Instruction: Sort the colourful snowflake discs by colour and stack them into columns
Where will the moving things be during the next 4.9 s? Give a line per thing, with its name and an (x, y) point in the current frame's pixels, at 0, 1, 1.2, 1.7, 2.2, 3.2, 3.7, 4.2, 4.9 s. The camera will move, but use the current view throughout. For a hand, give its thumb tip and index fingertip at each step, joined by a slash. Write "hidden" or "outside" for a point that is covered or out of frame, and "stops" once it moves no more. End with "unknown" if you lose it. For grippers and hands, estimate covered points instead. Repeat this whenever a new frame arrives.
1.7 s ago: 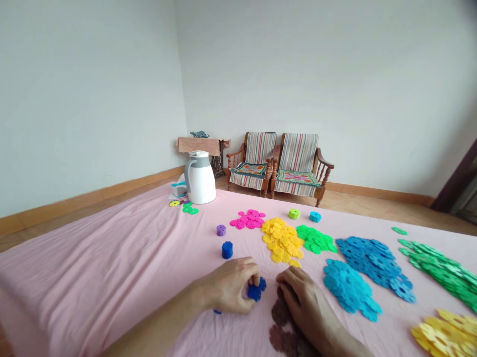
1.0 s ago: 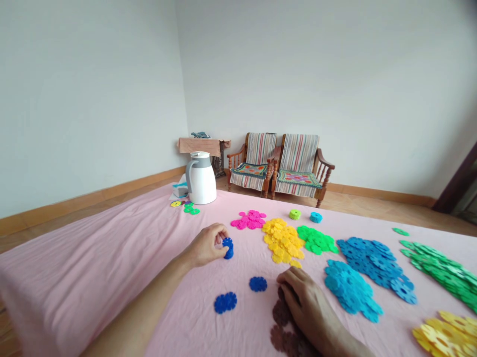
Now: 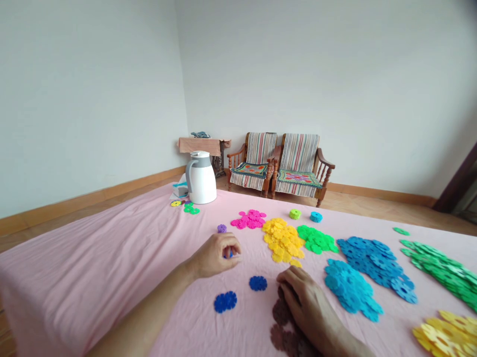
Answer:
dark blue snowflake disc: (254, 283) (246, 269) (230, 241) (228, 243) (228, 243) hidden hidden hidden hidden
dark blue snowflake disc: (262, 284) (262, 284) (262, 284) (262, 284) (262, 284) (246, 259) (228, 241) stops
dark blue snowflake disc: (221, 303) (221, 303) (221, 303) (221, 303) (221, 303) (221, 303) (221, 303) (221, 303) (229, 289)
left hand: (240, 260)/(240, 258) (246, 279)/(249, 268) (231, 248)/(234, 241) (229, 248)/(230, 242) (236, 250)/(237, 245) (244, 267)/(249, 259) (228, 246)/(231, 242) (236, 255)/(240, 255) (232, 300)/(233, 290)

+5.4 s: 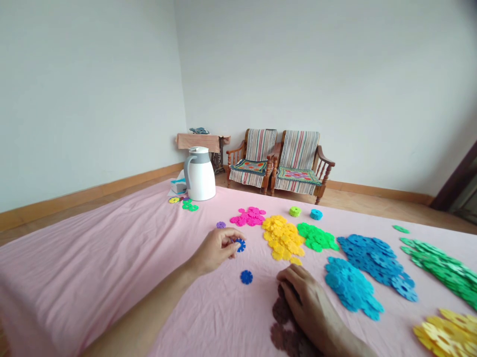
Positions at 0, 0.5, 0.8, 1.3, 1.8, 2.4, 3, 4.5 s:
dark blue snowflake disc: (241, 245) (223, 227) (223, 228) (218, 266) (219, 265) (221, 237) (227, 239) (227, 239)
left hand: (241, 246)/(246, 242) (228, 235)/(229, 223) (227, 237)/(229, 225) (220, 234)/(217, 236) (217, 271)/(220, 263) (220, 244)/(223, 238) (226, 244)/(232, 239) (244, 290)/(248, 282)

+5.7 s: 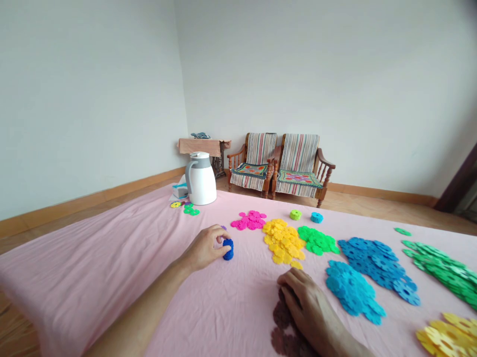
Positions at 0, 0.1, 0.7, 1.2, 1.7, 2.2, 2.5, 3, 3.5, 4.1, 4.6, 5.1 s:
stack of dark blue discs: (228, 250) (228, 250) (228, 249) (228, 250) (227, 248) (223, 243) (220, 239) stops
left hand: (228, 248)/(232, 241) (228, 251)/(232, 239) (228, 256)/(238, 236) (227, 258)/(238, 236) (228, 260)/(235, 231) (224, 251)/(228, 229) (221, 246)/(222, 224) (222, 242)/(218, 220) (244, 260)/(245, 263) (242, 261)/(246, 264) (225, 223)/(223, 220) (228, 234)/(226, 225)
right hand: (286, 285)/(280, 295) (286, 285)/(280, 295) (287, 285)/(280, 295) (287, 285)/(280, 295) (287, 286)/(281, 295) (287, 285)/(281, 296) (288, 286)/(281, 295) (286, 285)/(281, 295) (297, 269)/(292, 281) (294, 273)/(287, 276) (294, 275)/(287, 276) (293, 278)/(288, 283)

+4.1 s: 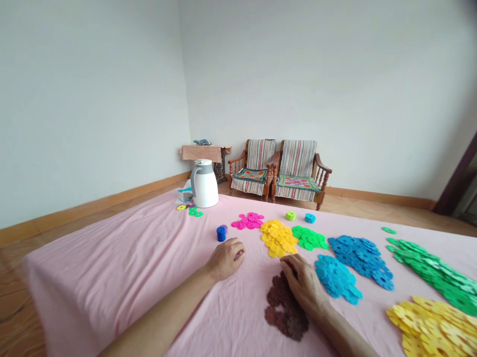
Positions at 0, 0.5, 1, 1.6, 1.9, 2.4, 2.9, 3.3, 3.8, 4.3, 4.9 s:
left hand: (241, 255)/(244, 258) (227, 223)/(225, 221) (230, 232)/(227, 225) (230, 235)/(232, 229) (234, 238)/(236, 232) (218, 219)/(220, 215) (222, 241)/(221, 228) (223, 237)/(219, 232) (222, 237)/(216, 239) (223, 238)/(217, 239) (228, 234)/(225, 239)

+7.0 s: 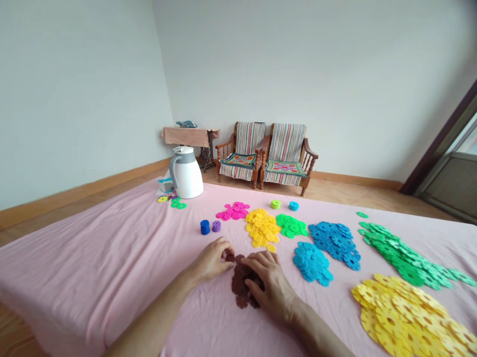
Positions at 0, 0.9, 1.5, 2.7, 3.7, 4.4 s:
pile of brown discs: (244, 283) (250, 281) (248, 286) (254, 284) stops
left hand: (232, 264)/(234, 259) (231, 264)/(240, 246) (233, 261)/(240, 244) (236, 263)/(242, 249) (240, 261)/(249, 260) (236, 264)/(238, 255)
right hand: (250, 280)/(240, 264) (259, 262)/(254, 248) (247, 259)/(241, 246) (263, 241)/(261, 242) (271, 239)/(270, 241) (259, 255)/(260, 254)

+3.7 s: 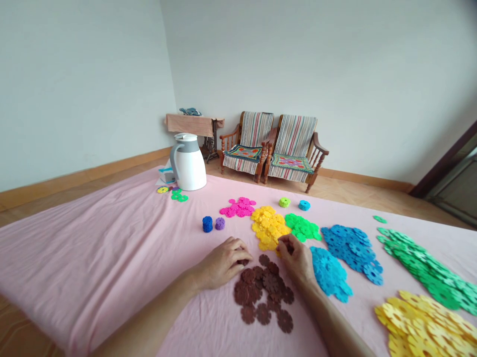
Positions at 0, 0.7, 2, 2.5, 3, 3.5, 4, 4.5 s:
brown snowflake disc: (243, 262) (242, 259) (242, 259) (242, 259) (238, 257) (230, 248) (218, 248) (213, 247)
brown snowflake disc: (264, 260) (264, 259) (242, 257) (242, 257) (238, 255) (230, 246) (218, 247) (213, 246)
left hand: (247, 267)/(257, 266) (241, 269)/(245, 258) (245, 270)/(253, 252) (245, 268)/(254, 255) (239, 261)/(246, 260) (231, 252)/(238, 250) (218, 248)/(222, 249) (208, 238)/(213, 236)
right hand: (281, 243)/(279, 244) (268, 259)/(269, 259) (281, 240)/(281, 242) (280, 240)/(280, 242) (280, 241)/(280, 243) (279, 242)/(279, 244) stops

